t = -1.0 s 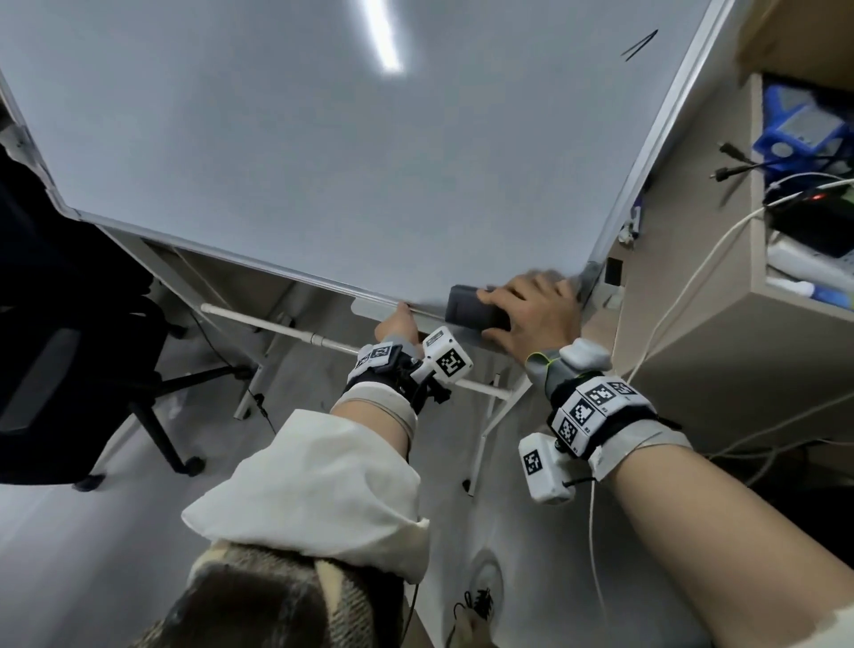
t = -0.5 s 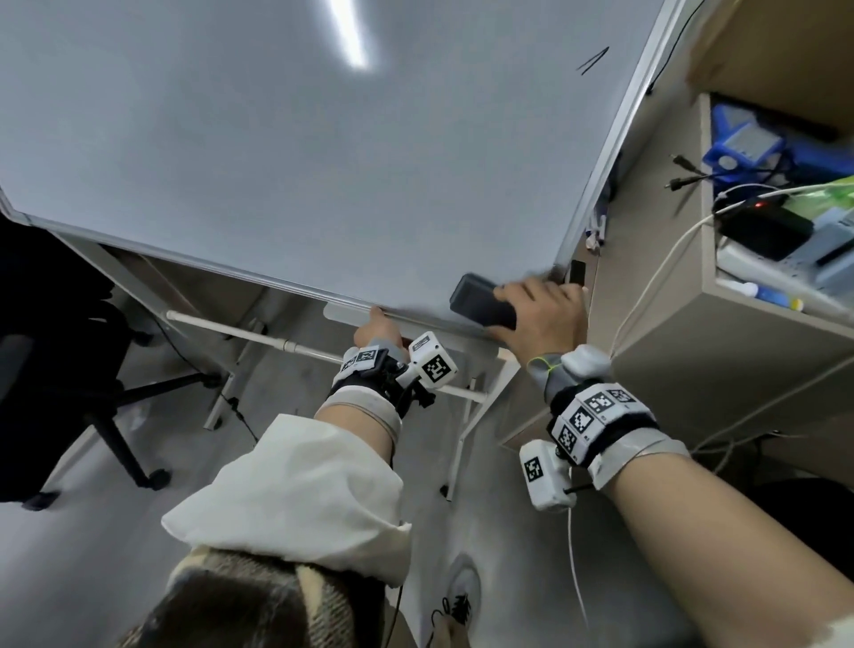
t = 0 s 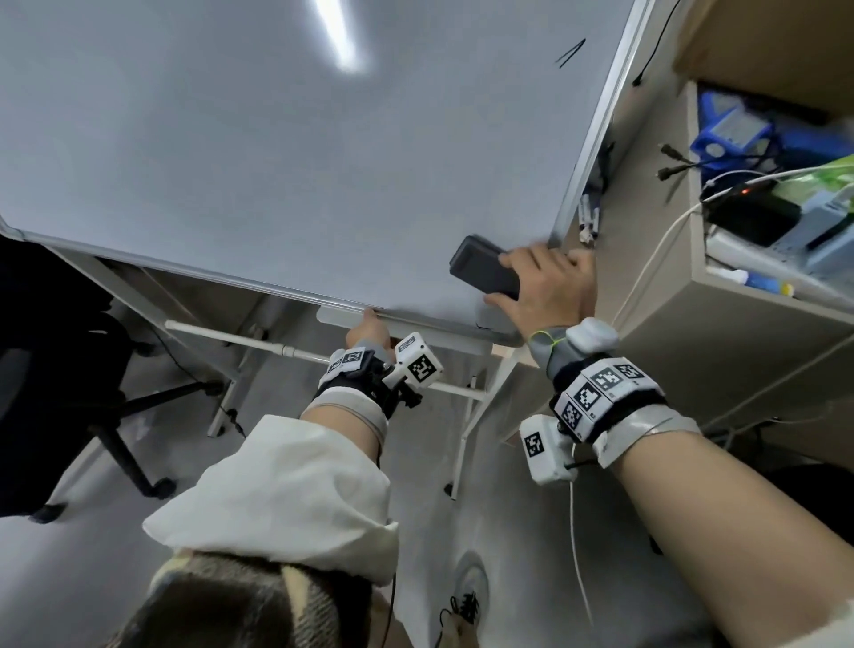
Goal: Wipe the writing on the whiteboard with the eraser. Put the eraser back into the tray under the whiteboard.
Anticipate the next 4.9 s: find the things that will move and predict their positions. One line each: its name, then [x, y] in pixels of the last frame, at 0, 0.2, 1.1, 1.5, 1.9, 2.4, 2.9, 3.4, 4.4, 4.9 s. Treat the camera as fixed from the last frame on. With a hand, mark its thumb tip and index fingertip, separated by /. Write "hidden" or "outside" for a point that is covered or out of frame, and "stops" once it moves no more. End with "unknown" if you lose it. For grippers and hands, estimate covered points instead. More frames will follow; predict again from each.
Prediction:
dark gray whiteboard eraser: [490, 270] [475, 305] [568, 42] [580, 18] [459, 252] [493, 332] [478, 326] [466, 325] [494, 248] [440, 256]
left hand: [373, 311]/[374, 327] [370, 310]/[374, 331] [398, 286]/[370, 285] [408, 312]/[389, 301] [337, 297]/[320, 302] [410, 321]/[408, 328] [398, 328]/[391, 332] [395, 333]/[390, 336] [399, 331]/[391, 341] [342, 317]/[346, 326]
right hand: [489, 303]/[509, 268] [476, 334]/[491, 301] [555, 91]/[597, 30] [546, 67]/[598, 35] [460, 289]/[471, 245] [501, 357]/[508, 325] [489, 357]/[495, 324] [472, 353]/[478, 321] [501, 279]/[514, 240] [448, 290]/[458, 250]

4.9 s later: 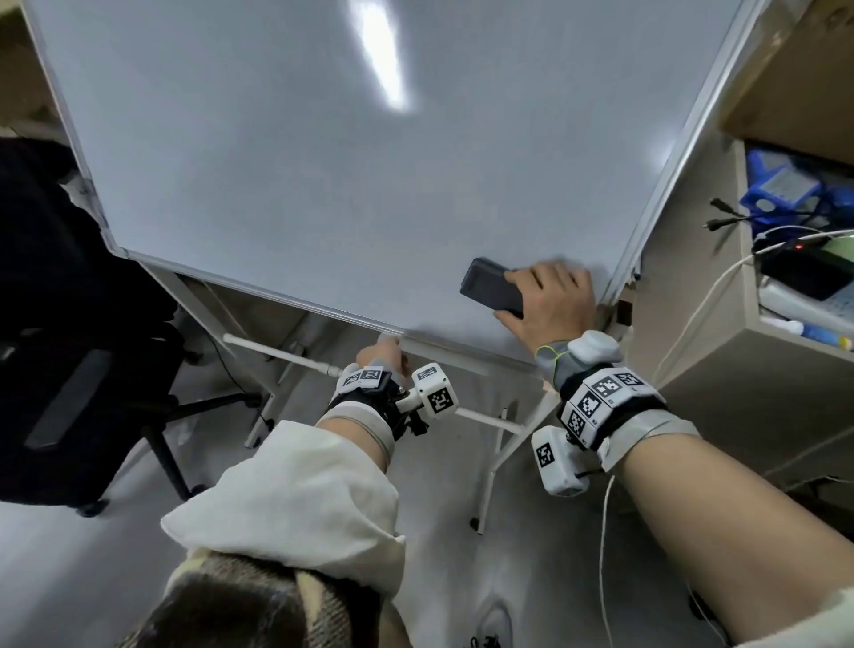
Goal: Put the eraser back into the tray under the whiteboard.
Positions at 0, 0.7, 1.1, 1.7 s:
dark gray whiteboard eraser: [498, 290] [277, 210] [311, 126] [409, 326]
left hand: [400, 340]/[404, 349] [233, 266]/[227, 260] [222, 223]/[226, 230] [293, 252]/[258, 260]
right hand: [503, 321]/[515, 286] [285, 243]/[290, 205] [309, 162]/[327, 126] [410, 330]/[413, 307]

